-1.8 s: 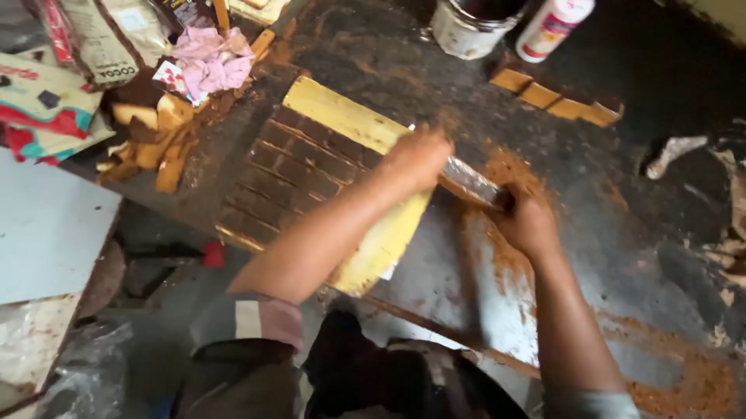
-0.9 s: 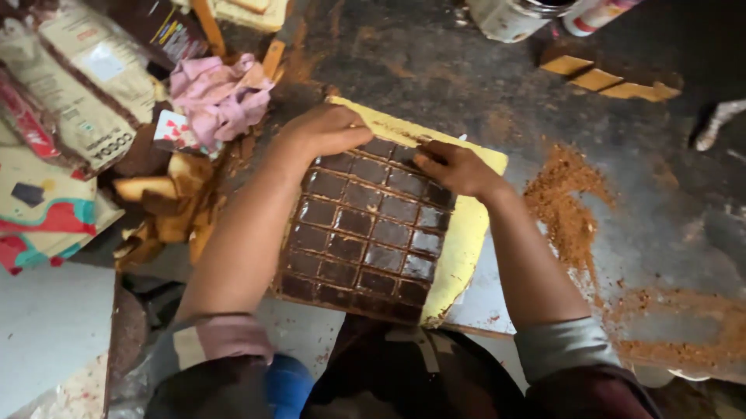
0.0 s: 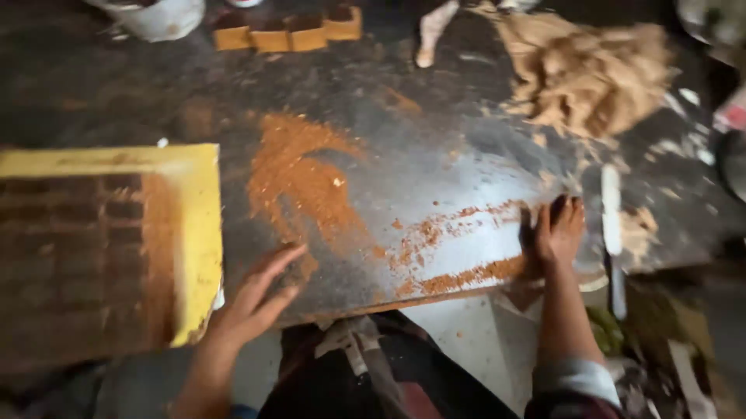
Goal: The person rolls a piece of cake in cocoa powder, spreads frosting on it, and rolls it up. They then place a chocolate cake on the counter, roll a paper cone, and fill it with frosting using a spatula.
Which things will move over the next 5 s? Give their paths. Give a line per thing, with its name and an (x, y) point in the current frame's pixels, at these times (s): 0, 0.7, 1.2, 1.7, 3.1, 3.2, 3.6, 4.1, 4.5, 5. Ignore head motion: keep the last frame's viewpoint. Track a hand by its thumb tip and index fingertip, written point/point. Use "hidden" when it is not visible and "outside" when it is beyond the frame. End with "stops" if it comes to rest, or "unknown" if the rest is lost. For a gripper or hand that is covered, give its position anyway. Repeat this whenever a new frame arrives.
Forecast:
row of chocolate-topped sponge cake pieces: (288, 33) (288, 33) (288, 33) (296, 27) (511, 269) (505, 271) (508, 267) (484, 260) stops
metal spatula with black handle: (613, 233) (613, 233) (613, 233) (613, 233) (613, 233) (613, 233) (613, 233) (628, 245) (605, 234) (612, 189)
left hand: (291, 289)/(298, 251) (332, 310)/(331, 275) (278, 236)/(269, 215) (276, 66)/(229, 17) (481, 303)/(475, 270) (474, 287)/(463, 268) (480, 287)/(473, 267) (493, 300)/(481, 267) (550, 301)/(539, 266) (579, 313)/(559, 279)
right hand: (529, 211)/(561, 196) (400, 237)/(429, 219) (298, 178)/(319, 150) (353, 90)/(370, 19) (555, 287)/(581, 255) (548, 273)/(569, 246) (598, 250)/(630, 234) (621, 267)/(634, 252) (612, 254)/(621, 234) (626, 222)/(639, 190)

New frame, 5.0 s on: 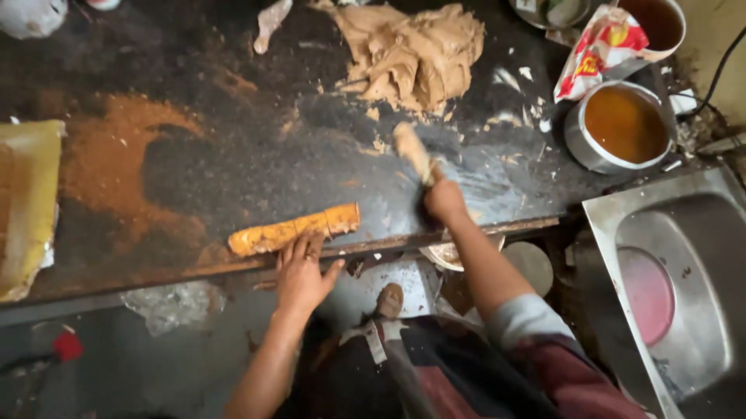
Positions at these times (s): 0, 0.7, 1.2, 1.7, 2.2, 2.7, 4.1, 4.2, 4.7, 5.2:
row of chocolate-topped sponge cake pieces: (295, 229) (295, 229) (295, 229) (293, 224) (286, 224) (289, 229) (280, 228) (280, 232) (284, 229) (287, 225)
metal spatula with black handle: (424, 166) (418, 215) (469, 240) (405, 244) (294, 269) (287, 264) (333, 261) (354, 248) (465, 216) (349, 239)
left hand: (339, 263)/(318, 232) (330, 254)/(324, 223) (299, 254)/(277, 226) (221, 240)/(224, 236) (213, 251)/(225, 241) (208, 249)/(223, 237) (181, 248)/(206, 241) (181, 251)/(206, 244) (190, 245)/(209, 244) (198, 241)/(220, 239)
right hand: (432, 193)/(435, 163) (427, 228)/(429, 214) (478, 254)/(478, 244) (414, 266)/(412, 259) (297, 294)/(298, 277) (290, 285)/(291, 271) (328, 280)/(325, 266) (348, 269)/(346, 255) (461, 229)/(468, 219) (344, 268)/(348, 248)

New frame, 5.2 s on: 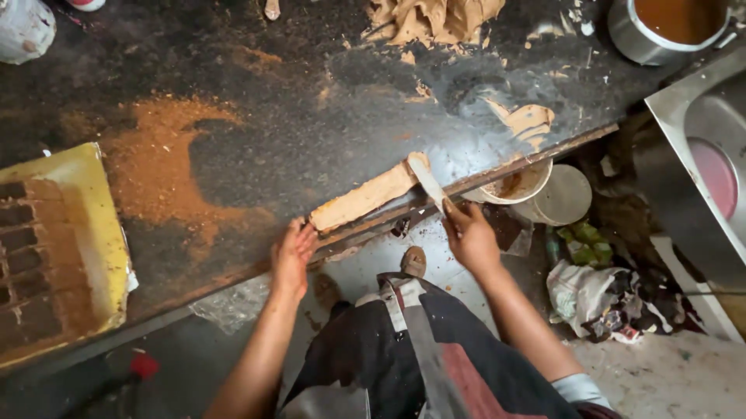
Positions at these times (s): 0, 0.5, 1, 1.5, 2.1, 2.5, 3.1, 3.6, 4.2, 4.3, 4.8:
metal spatula with black handle: (438, 196) (445, 195) (394, 228) (385, 228) (415, 215) (400, 212) (355, 249) (413, 204) (486, 127) (480, 101) (490, 128)
left hand: (293, 225)/(305, 219) (295, 228)/(305, 218) (290, 225)/(303, 217) (284, 225)/(301, 215) (285, 229)/(301, 218) (284, 229)/(301, 221) (257, 224)/(293, 212) (250, 224)/(289, 213) (240, 249)/(260, 236) (233, 246)/(248, 233) (126, 292)/(142, 273)
right hand: (444, 225)/(443, 204) (441, 223)/(442, 205) (389, 256)/(389, 239) (382, 255)/(379, 238) (422, 241)/(418, 229) (409, 239)/(404, 222) (356, 273)/(351, 255) (414, 231)/(410, 211) (472, 135)/(483, 120) (447, 125)/(458, 110) (137, 208)/(131, 169)

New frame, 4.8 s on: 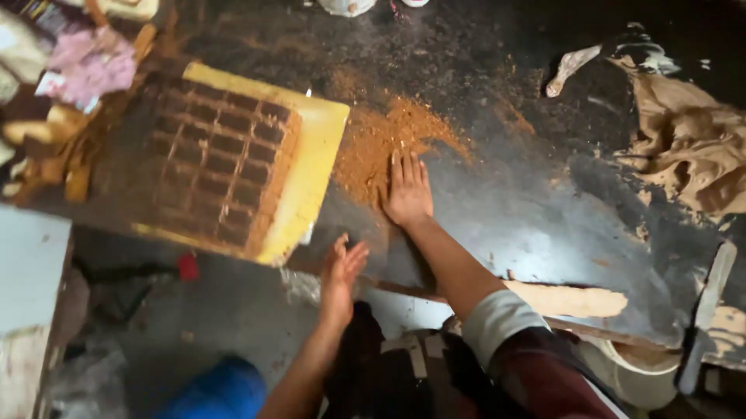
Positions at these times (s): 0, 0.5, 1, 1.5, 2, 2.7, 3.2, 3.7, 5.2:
row of chocolate-topped sponge cake pieces: (563, 300) (563, 300) (563, 300) (563, 300) (563, 300) (557, 273) (581, 265) (578, 241) (589, 245)
metal spatula with black handle: (706, 314) (706, 314) (706, 314) (706, 314) (706, 314) (706, 314) (706, 314) (706, 314) outside
left hand: (338, 252)/(345, 236) (360, 231)/(372, 222) (447, 252)/(455, 246) (460, 275)/(463, 269) (471, 281)/(470, 277) (509, 249)/(489, 246) (515, 267)/(505, 246) (533, 234)/(513, 233) (658, 331)/(658, 296)
right hand: (378, 182)/(397, 149) (418, 179)/(422, 172) (608, 274)/(592, 266) (503, 324)/(530, 289) (643, 313)/(683, 298) (628, 265)/(643, 274) (631, 296)/(654, 278) (622, 253)/(643, 258) outside

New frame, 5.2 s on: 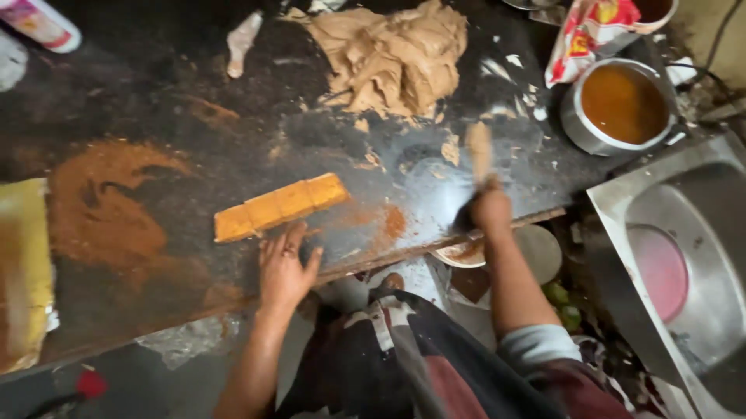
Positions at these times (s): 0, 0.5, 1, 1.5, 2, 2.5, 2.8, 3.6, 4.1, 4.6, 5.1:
row of chocolate-topped sponge cake pieces: (281, 207) (281, 207) (281, 207) (281, 207) (281, 207) (271, 199) (278, 197) (269, 197) stops
metal spatula with black handle: (484, 177) (448, 211) (488, 249) (461, 245) (321, 190) (272, 205) (231, 229) (218, 244) (297, 220) (277, 165) (253, 192)
left hand: (317, 247)/(300, 221) (324, 243)/(310, 219) (359, 231)/(348, 208) (322, 221)/(306, 199) (207, 238)/(201, 225) (206, 234)/(212, 217) (207, 229)/(220, 215) (177, 224)/(213, 214) (173, 227)/(214, 218) (175, 229)/(213, 216) (168, 226)/(209, 213)
right hand: (480, 191)/(488, 186) (457, 230)/(455, 210) (495, 280)/(490, 259) (469, 263)/(464, 243) (348, 215)/(343, 202) (300, 233)/(294, 215) (263, 257)/(259, 243) (250, 281)/(243, 253) (312, 243)/(322, 226) (293, 158)/(293, 159) (273, 192)/(271, 187)

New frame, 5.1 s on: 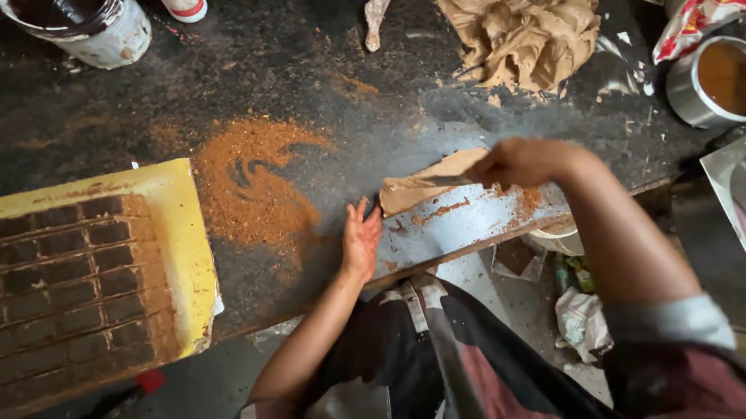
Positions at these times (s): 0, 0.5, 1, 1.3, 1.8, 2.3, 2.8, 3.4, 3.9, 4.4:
metal spatula with black handle: (460, 179) (467, 215) (480, 205) (512, 194) (530, 157) (544, 161) stops
left hand: (347, 209)/(364, 198) (346, 205)/(367, 194) (343, 206)/(364, 197) (354, 208)/(368, 200) (319, 233)/(310, 219) (227, 202)/(198, 187) (195, 273)/(200, 245) (243, 243)/(248, 214) (283, 234)/(285, 208) (371, 205)/(366, 210)
right hand: (482, 180)/(467, 174) (478, 241)/(479, 236) (494, 230)/(488, 211) (522, 226)/(518, 204) (530, 179)/(536, 167) (279, 273)/(274, 219) (218, 181)/(209, 168) (427, 147)/(414, 151) (355, 237)/(360, 197) (479, 150)/(489, 140)

